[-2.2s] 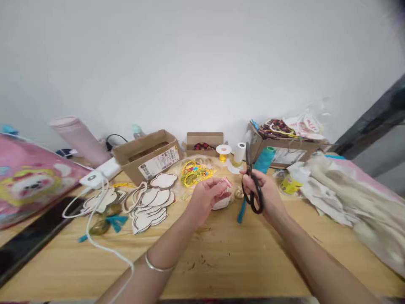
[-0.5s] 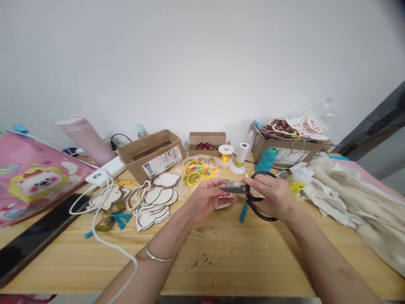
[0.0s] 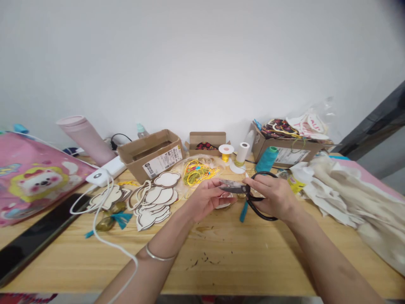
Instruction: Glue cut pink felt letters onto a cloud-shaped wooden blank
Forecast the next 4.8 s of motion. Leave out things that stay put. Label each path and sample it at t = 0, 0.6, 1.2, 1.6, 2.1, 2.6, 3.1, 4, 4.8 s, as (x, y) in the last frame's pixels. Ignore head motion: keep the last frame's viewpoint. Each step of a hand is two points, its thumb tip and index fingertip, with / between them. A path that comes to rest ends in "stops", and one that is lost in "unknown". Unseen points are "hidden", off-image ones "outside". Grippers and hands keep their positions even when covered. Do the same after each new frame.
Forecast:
black scissors: (249, 191) (271, 177) (255, 185) (258, 180) (252, 185) (250, 185) (255, 182) (257, 185) (261, 200)
pink and white felt letter piece: (227, 192) (230, 189) (234, 189) (234, 181) (231, 187) (230, 184) (236, 186) (219, 173) (226, 176)
left hand: (230, 190)/(230, 189) (232, 185)/(233, 189) (235, 188)/(238, 190) (231, 184)/(228, 176) (236, 189)/(233, 181) (233, 183)/(233, 183) (237, 188)/(239, 185) (219, 173)/(217, 173) (225, 177)/(221, 177)
right hand: (250, 189)/(244, 184) (252, 174)/(253, 171) (239, 188)/(240, 178) (241, 182)/(244, 172) (235, 190)/(238, 178) (234, 190)/(237, 178) (241, 181)/(245, 173) (241, 187)/(243, 176) (244, 204)/(249, 209)

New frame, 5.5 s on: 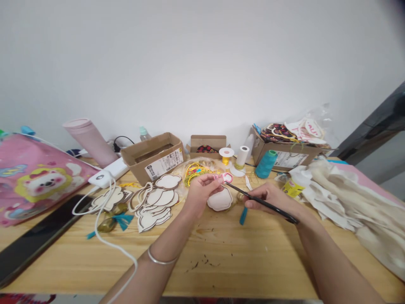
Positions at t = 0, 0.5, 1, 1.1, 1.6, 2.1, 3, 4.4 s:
black scissors: (261, 202) (262, 202) (249, 189) (251, 189) (253, 191) (257, 186) (250, 197) (245, 198)
pink and white felt letter piece: (225, 178) (224, 177) (231, 183) (233, 185) (235, 194) (219, 176) (226, 172) (220, 177)
left hand: (224, 179)/(221, 179) (222, 177)/(219, 178) (236, 190)/(234, 183) (238, 191)/(237, 187) (238, 192)/(237, 193) (222, 179)/(221, 178) (233, 172)/(230, 173) (226, 177)/(226, 181)
right hand: (244, 206)/(253, 212) (247, 207)/(253, 210) (233, 193)/(237, 181) (235, 191)/(238, 180) (239, 194)/(238, 183) (244, 185)/(244, 178) (233, 188)/(239, 199) (227, 194)/(236, 203)

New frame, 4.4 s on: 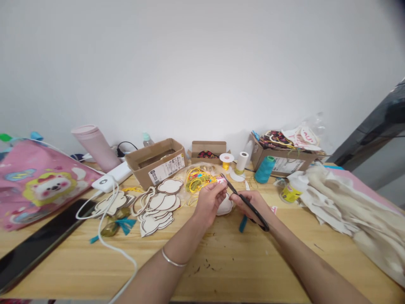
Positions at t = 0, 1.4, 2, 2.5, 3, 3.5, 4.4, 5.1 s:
black scissors: (246, 202) (248, 201) (247, 204) (248, 204) (249, 203) (252, 204) stops
left hand: (228, 182)/(227, 185) (224, 180)/(222, 179) (226, 181)/(222, 178) (228, 183)/(227, 186) stops
right hand: (229, 198)/(237, 207) (237, 194)/(235, 203) (233, 195)/(237, 209) (232, 194)/(242, 208) (233, 195)/(243, 208) (234, 197)/(247, 208) (235, 201)/(250, 209) (234, 201)/(247, 209)

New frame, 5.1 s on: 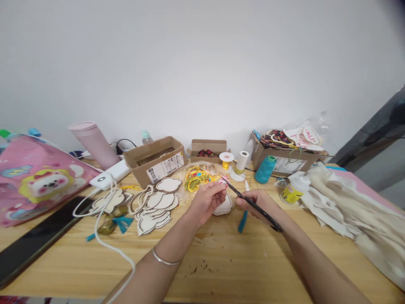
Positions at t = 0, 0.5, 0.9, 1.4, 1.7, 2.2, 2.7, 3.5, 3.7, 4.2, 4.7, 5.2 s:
left hand: (227, 184)/(226, 187) (227, 184)/(225, 187) (226, 183)/(224, 185) (226, 183)/(224, 185) (226, 183)/(225, 185) (225, 181)/(224, 183) (230, 184)/(228, 189) (231, 185)/(225, 195) stops
right hand: (232, 201)/(246, 210) (232, 202)/(244, 210) (232, 200)/(246, 209) (233, 198)/(247, 208) (234, 198)/(244, 208) (246, 202)/(247, 208) (243, 204)/(245, 211) (241, 204)/(243, 211) (241, 204)/(243, 211) (241, 204)/(246, 211) (248, 207)/(241, 209) (251, 208)/(240, 208)

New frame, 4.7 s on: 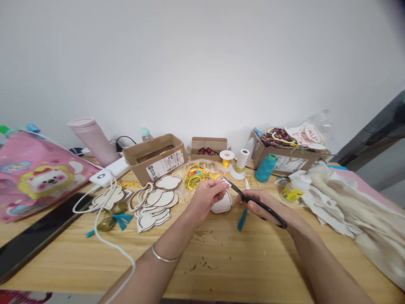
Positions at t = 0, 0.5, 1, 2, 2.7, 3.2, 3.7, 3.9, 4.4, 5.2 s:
pink and white felt letter piece: (225, 182) (226, 183) (226, 183) (226, 184) (226, 184) (226, 184) (226, 184) (226, 184) (226, 185) (216, 176)
left hand: (231, 184)/(227, 193) (231, 184)/(228, 192) (231, 184)/(226, 193) (231, 185)/(225, 194) (231, 185)/(225, 194) (231, 184)/(226, 194) (232, 185)/(226, 194) (232, 185)/(227, 194) (232, 185)/(227, 194) (220, 175)/(219, 176)
right hand: (248, 205)/(241, 207) (251, 206)/(240, 206) (252, 207)/(239, 206) (249, 204)/(240, 206) (246, 202)/(246, 209) (246, 201)/(247, 210) (244, 204)/(246, 211) (244, 203)/(245, 211) (244, 204)/(243, 209) (235, 208)/(236, 203)

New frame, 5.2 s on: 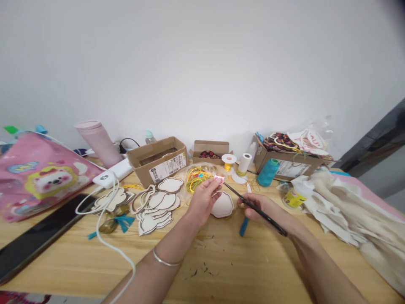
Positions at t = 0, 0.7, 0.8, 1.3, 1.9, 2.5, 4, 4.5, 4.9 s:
black scissors: (255, 209) (250, 209) (251, 208) (251, 206) (250, 204) (253, 203) (261, 192) (262, 195) (260, 198)
pink and white felt letter piece: (219, 180) (228, 183) (230, 183) (229, 184) (228, 182) (226, 179) (241, 194) (240, 191) (240, 199)
left hand: (223, 179)/(222, 180) (233, 186)/(232, 186) (235, 188)/(235, 188) (234, 187)/(236, 190) (233, 187)/(234, 189) (229, 184)/(230, 185) (243, 195)/(244, 197) (237, 191)/(239, 192) (242, 195)/(242, 199)
right hand: (238, 213)/(239, 208) (232, 207)/(235, 202) (233, 204)/(235, 203) (240, 201)/(236, 207) (240, 199)/(230, 204) (247, 207)/(239, 202) (245, 191)/(249, 187) (244, 193)/(247, 187) (241, 199)/(246, 187)

